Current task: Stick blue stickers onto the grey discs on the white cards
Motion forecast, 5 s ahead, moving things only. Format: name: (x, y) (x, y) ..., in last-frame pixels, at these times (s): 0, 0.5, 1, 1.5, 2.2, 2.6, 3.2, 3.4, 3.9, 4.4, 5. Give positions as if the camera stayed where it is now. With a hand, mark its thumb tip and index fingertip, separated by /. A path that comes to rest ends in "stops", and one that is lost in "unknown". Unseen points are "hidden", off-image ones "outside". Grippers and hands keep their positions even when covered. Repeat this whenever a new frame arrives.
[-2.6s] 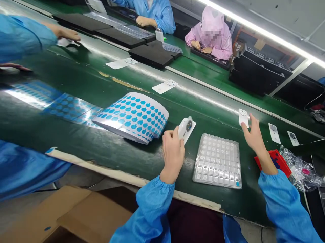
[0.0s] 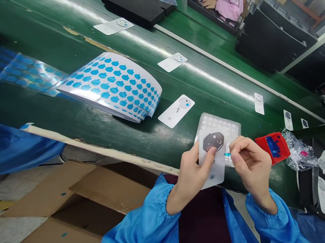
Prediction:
white card with grey disc: (212, 155) (195, 146) (198, 146) (200, 150) (209, 151) (211, 152) (214, 155) (217, 163) (202, 140) (227, 110) (241, 91)
white card with grey disc: (172, 62) (172, 62) (172, 62) (172, 62) (172, 62) (172, 62) (172, 62) (172, 62) (172, 62) (172, 62) (192, 59)
left hand: (214, 147)/(214, 153) (196, 135)/(194, 141) (198, 137)/(196, 143) (202, 140)/(199, 147) (210, 149)/(214, 142) (211, 150)/(214, 147) (215, 153)/(219, 151) (220, 153)/(221, 152) (204, 128)/(205, 134) (174, 139)/(175, 129) (167, 141)/(175, 135)
right hand: (228, 153)/(231, 161) (284, 144)/(280, 145) (243, 147)/(239, 141) (220, 144)/(218, 147) (219, 144)/(218, 144) (218, 145)/(218, 145) (219, 147)/(226, 147) (222, 145)/(226, 154) (213, 157)/(214, 160) unknown

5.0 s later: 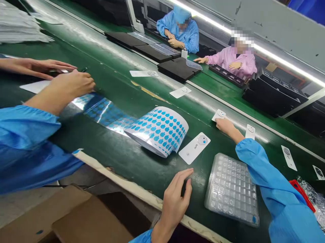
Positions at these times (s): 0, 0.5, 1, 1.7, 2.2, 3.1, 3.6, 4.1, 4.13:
white card with grey disc: (219, 115) (207, 182) (229, 200) (233, 207) (235, 212) (232, 204) stops
left hand: (188, 180)/(195, 174) (215, 169)/(217, 165) (229, 193)/(234, 196) (235, 203)/(233, 221) (238, 208)/(244, 220) (234, 202)/(233, 215) (231, 202)/(227, 223) (230, 204)/(232, 217) (230, 204)/(232, 218)
right hand: (213, 123)/(215, 118) (225, 213)/(212, 200) (237, 182)/(236, 184) (245, 196)/(242, 195) (245, 194)/(244, 198) (243, 201)/(236, 193) (239, 200)/(234, 195) (245, 197)/(238, 199) (245, 197)/(238, 200)

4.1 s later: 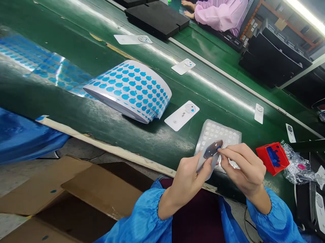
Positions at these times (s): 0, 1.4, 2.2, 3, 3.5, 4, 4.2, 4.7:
white card with grey disc: (210, 157) (206, 163) (208, 165) (211, 166) (211, 167) (213, 166) (214, 165) (217, 166)
left hand: (209, 158)/(211, 169) (208, 157)/(203, 176) (210, 161)/(216, 170) (214, 165)/(210, 184) (214, 166)/(213, 183) (216, 168)/(214, 183) (217, 169)/(218, 181) (220, 169)/(226, 169)
right hand: (224, 152)/(216, 153) (222, 157)/(216, 157) (226, 157)/(221, 156) (224, 164)/(221, 163) (223, 164)/(220, 163) (225, 164)/(222, 165) (226, 165)/(224, 165) (229, 164)/(227, 165)

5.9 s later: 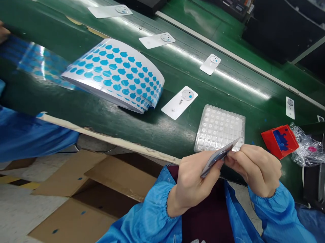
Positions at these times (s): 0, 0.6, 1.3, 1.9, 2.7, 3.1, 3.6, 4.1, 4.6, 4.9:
white card with grey disc: (219, 157) (218, 156) (217, 156) (215, 156) (216, 155) (216, 151) (219, 151) (219, 150) (201, 144) (209, 149)
left hand: (220, 160)/(227, 163) (219, 159)/(224, 166) (221, 153)/(220, 156) (219, 152)/(216, 154) (219, 149)/(217, 148) (218, 149)/(220, 145) (220, 153)/(226, 148) (221, 152)/(225, 142) (210, 137)/(205, 135) (218, 136)/(215, 135)
right hand: (228, 154)/(229, 155) (226, 153)/(225, 158) (223, 145)/(217, 152) (222, 149)/(217, 155) (223, 147)/(217, 140) (228, 144)/(228, 144) (230, 148)/(228, 152) (228, 149)/(230, 155) (291, 140)/(294, 142) (287, 144)/(288, 140)

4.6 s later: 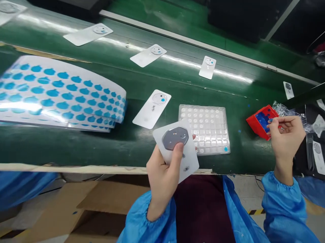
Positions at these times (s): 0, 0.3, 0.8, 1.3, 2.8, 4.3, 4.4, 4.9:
white card with grey disc: (177, 150) (187, 152) (189, 151) (208, 150) (205, 150) (207, 155) stops
left hand: (183, 140)/(181, 138) (191, 137)/(193, 135) (195, 138)/(192, 137) (210, 144)/(211, 145) (209, 147)/(207, 151) (205, 138)/(205, 134) (209, 138)/(205, 133) (213, 138)/(206, 135)
right hand: (274, 120)/(278, 121) (274, 124)/(274, 120) (273, 121)/(276, 121) (236, 142)/(238, 141) (216, 150)/(214, 151) (270, 126)/(270, 124) (272, 125)/(272, 122) (269, 123)/(274, 126)

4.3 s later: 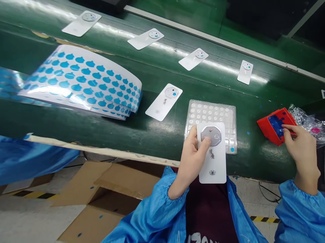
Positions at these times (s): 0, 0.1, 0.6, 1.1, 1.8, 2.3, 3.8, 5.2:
white card with grey disc: (212, 153) (212, 151) (214, 151) (214, 151) (207, 149) (173, 149) (156, 143) (164, 156)
white card with grey disc: (245, 72) (245, 72) (245, 72) (245, 72) (245, 72) (255, 60) hidden hidden
white card with grey disc: (146, 38) (146, 38) (146, 38) (146, 38) (146, 38) (146, 38) (143, 24) (150, 101)
left hand: (212, 135)/(212, 131) (216, 136)/(212, 130) (220, 136)/(213, 132) (219, 135)/(213, 133) (206, 136)/(205, 130) (171, 131)/(171, 130) (148, 132)/(153, 134) (160, 145)/(156, 145)
right hand: (282, 131)/(281, 128) (284, 130)/(284, 126) (281, 127)/(287, 131) (247, 143)/(247, 143) (256, 85)/(259, 78) (244, 85)/(250, 81) (165, 60)/(166, 52) (196, 109)/(195, 107)

